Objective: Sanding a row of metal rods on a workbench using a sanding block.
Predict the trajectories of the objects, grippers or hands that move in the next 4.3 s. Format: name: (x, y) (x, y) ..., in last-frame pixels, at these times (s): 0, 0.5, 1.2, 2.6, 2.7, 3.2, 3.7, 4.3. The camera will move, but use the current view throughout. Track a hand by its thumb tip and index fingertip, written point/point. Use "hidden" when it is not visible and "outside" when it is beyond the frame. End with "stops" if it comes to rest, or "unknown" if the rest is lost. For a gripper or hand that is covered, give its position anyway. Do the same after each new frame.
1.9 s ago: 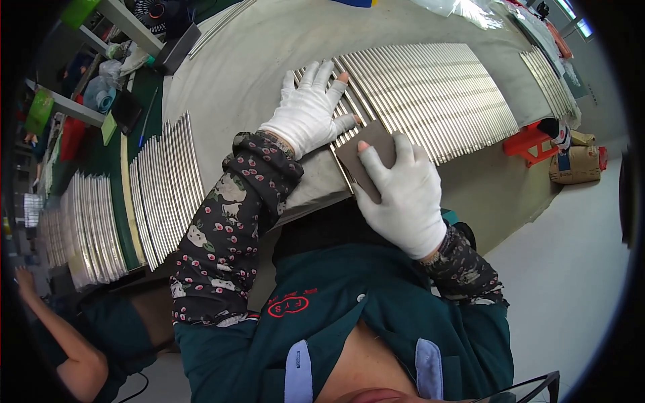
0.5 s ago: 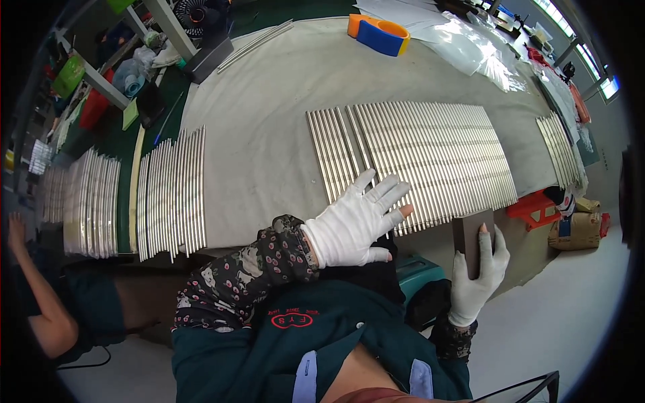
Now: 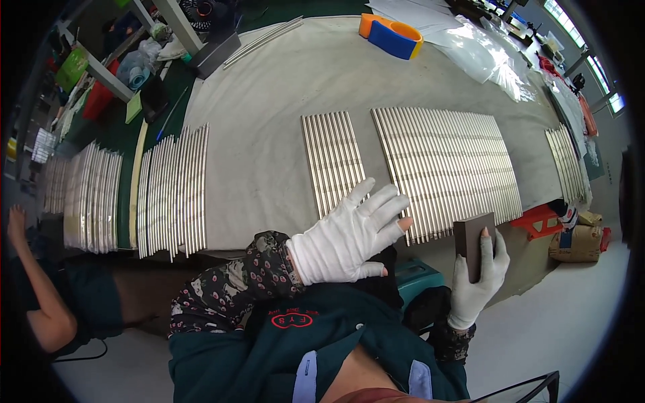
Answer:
dark brown sanding block: (475, 243) (471, 243) hidden (446, 248) (446, 249) (448, 247) (474, 249) (485, 240)
large batch of metal rods: (413, 173) (410, 174) (412, 178) (407, 174) (407, 174) (407, 175) (413, 181) (385, 182)
left hand: (379, 275)/(403, 224) (367, 261)/(386, 217) (360, 213)/(374, 159) (364, 149)/(359, 115) (362, 149)/(359, 115) (360, 154)/(354, 114) (417, 186)/(431, 142) (388, 228)/(417, 178)

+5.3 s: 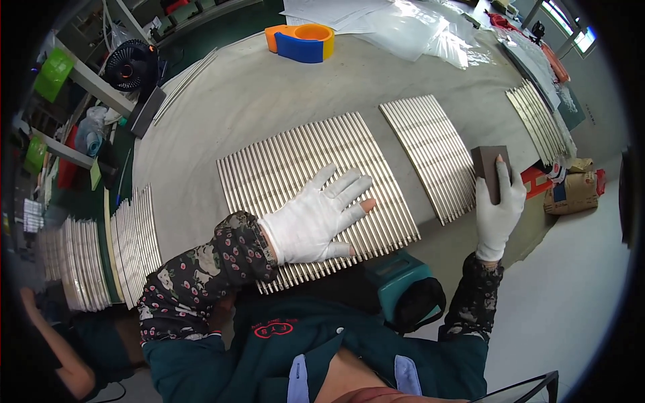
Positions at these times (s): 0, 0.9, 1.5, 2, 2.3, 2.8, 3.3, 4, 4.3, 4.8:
dark brown sanding block: (491, 169) (496, 137) (496, 137) (496, 137) (496, 137) (496, 137) (496, 137) (496, 137) (497, 133) (502, 130)
large batch of metal rods: (317, 196) (313, 199) (328, 196) (319, 194) (303, 203) (272, 217) (285, 212) (303, 210) (314, 211) (317, 205)
left hand: (353, 255)/(378, 199) (282, 309)/(295, 257) (283, 309)/(294, 259) (280, 303)/(290, 258) (277, 305)/(290, 259) (257, 316)/(260, 259) (251, 314)/(252, 249) (251, 304)/(254, 245) (273, 226)/(280, 164) (317, 168)/(326, 131)
right hand: (480, 184)/(500, 159) (387, 200)/(400, 145) (445, 159)/(461, 127) (375, 222)/(375, 169) (330, 254)/(331, 194) (338, 225)/(341, 157) (409, 174)/(428, 138) (411, 197)/(419, 154) (477, 142)/(500, 131) (489, 136)/(510, 125)

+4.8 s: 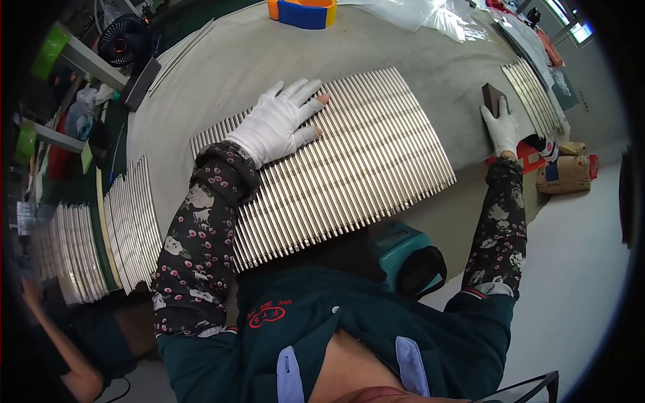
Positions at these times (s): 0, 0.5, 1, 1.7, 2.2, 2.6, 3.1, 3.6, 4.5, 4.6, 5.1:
dark brown sanding block: (495, 101) (401, 187) (380, 193) (374, 173) (437, 206) (370, 164) (476, 208) (474, 209) (470, 203) (425, 218) (482, 200)
large batch of metal rods: (317, 169) (313, 174) (311, 178) (313, 172) (312, 170) (314, 169) (315, 165) (319, 158) (312, 156) stops
left hand: (316, 131)/(324, 96) (316, 133)/(321, 96) (322, 135)/(323, 97) (321, 134)/(325, 94) (319, 134)/(321, 94) (326, 133)/(326, 93) (363, 150)/(381, 118) (395, 131)/(410, 106) (399, 125)/(414, 102) stops
right hand: (482, 106)/(502, 97) (396, 220)/(406, 178) (383, 225)/(384, 185) (373, 203)/(374, 163) (427, 234)/(443, 196) (364, 194)/(367, 154) (461, 230)/(480, 200) (455, 233)/(472, 206) (447, 226)/(466, 196) (409, 244)/(414, 213) (463, 218)/(482, 190)

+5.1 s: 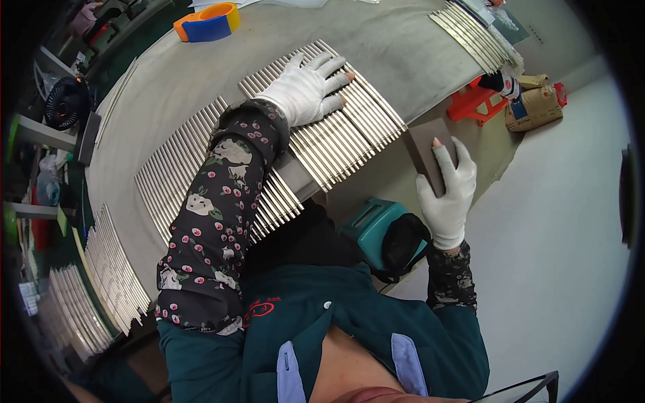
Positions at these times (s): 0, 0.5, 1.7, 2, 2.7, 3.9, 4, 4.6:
dark brown sanding block: (431, 152) (405, 173) (373, 173) (374, 172) (365, 144) (405, 72) stops
large batch of metal rods: (257, 153) (233, 191) (242, 185) (241, 186) (242, 185) (211, 194) (210, 192) (222, 185)
left hand: (338, 101)/(347, 73) (231, 178)/(234, 120) (308, 177)/(316, 112) (308, 173)/(315, 110) (301, 162)/(312, 113) (195, 251)/(171, 191) (193, 246)/(169, 189) (240, 228)/(214, 181)
right hand: (425, 177)/(436, 143) (399, 201)/(412, 162) (373, 198)/(369, 159) (378, 202)/(374, 165) (372, 168)/(368, 128) (248, 232)/(224, 182) (249, 244)/(221, 194) (253, 205)/(223, 167)

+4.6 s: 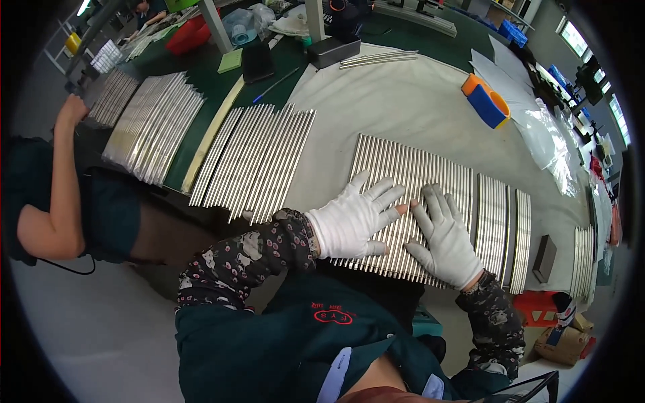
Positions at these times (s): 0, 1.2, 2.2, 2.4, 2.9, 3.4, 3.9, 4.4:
large batch of metal rods: (405, 210) (387, 241) (393, 240) (393, 241) (441, 265) (438, 143) (421, 187) (391, 210)
left hand: (384, 246)/(402, 201) (382, 189)/(387, 161) (322, 247)/(366, 231) (355, 247)/(391, 251) (445, 287)/(468, 291) (458, 165)/(466, 130) (441, 154)/(435, 149) (388, 168)/(378, 135)
right hand: (409, 243)/(418, 201) (398, 207)/(421, 174) (422, 311)/(428, 280) (409, 300)/(392, 286) (442, 310)/(418, 305) (431, 181)/(449, 163) (397, 216)/(397, 209) (403, 229)/(428, 248)

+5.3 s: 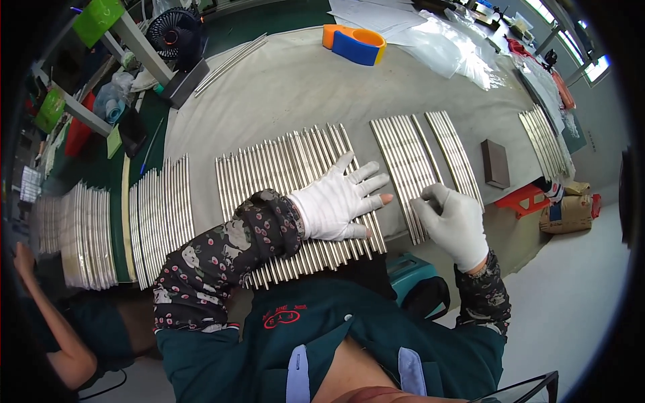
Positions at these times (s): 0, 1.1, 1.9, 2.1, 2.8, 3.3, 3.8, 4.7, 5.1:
large batch of metal rods: (297, 205) (299, 202) (299, 202) (299, 202) (299, 202) (299, 202) (316, 199) (336, 202) (340, 199)
small batch of metal rods: (425, 173) (406, 186) (450, 146) (393, 119) (378, 187) (394, 181) (406, 181) (395, 187) (397, 184)
left hand: (365, 236)/(389, 194) (390, 228)/(425, 191) (468, 164)/(469, 132) (431, 120)/(419, 97) (391, 222)/(406, 177) (413, 218)/(427, 170) (404, 231)/(422, 177) (373, 142)/(381, 108) (383, 153)/(391, 113)
right hand: (418, 202)/(427, 202) (427, 222)/(427, 228) (436, 189)/(445, 156) (377, 182)/(389, 142) (402, 215)/(416, 200) (434, 176)/(440, 182) (437, 178)/(442, 166) (441, 257)/(438, 261) (419, 266)/(416, 266)

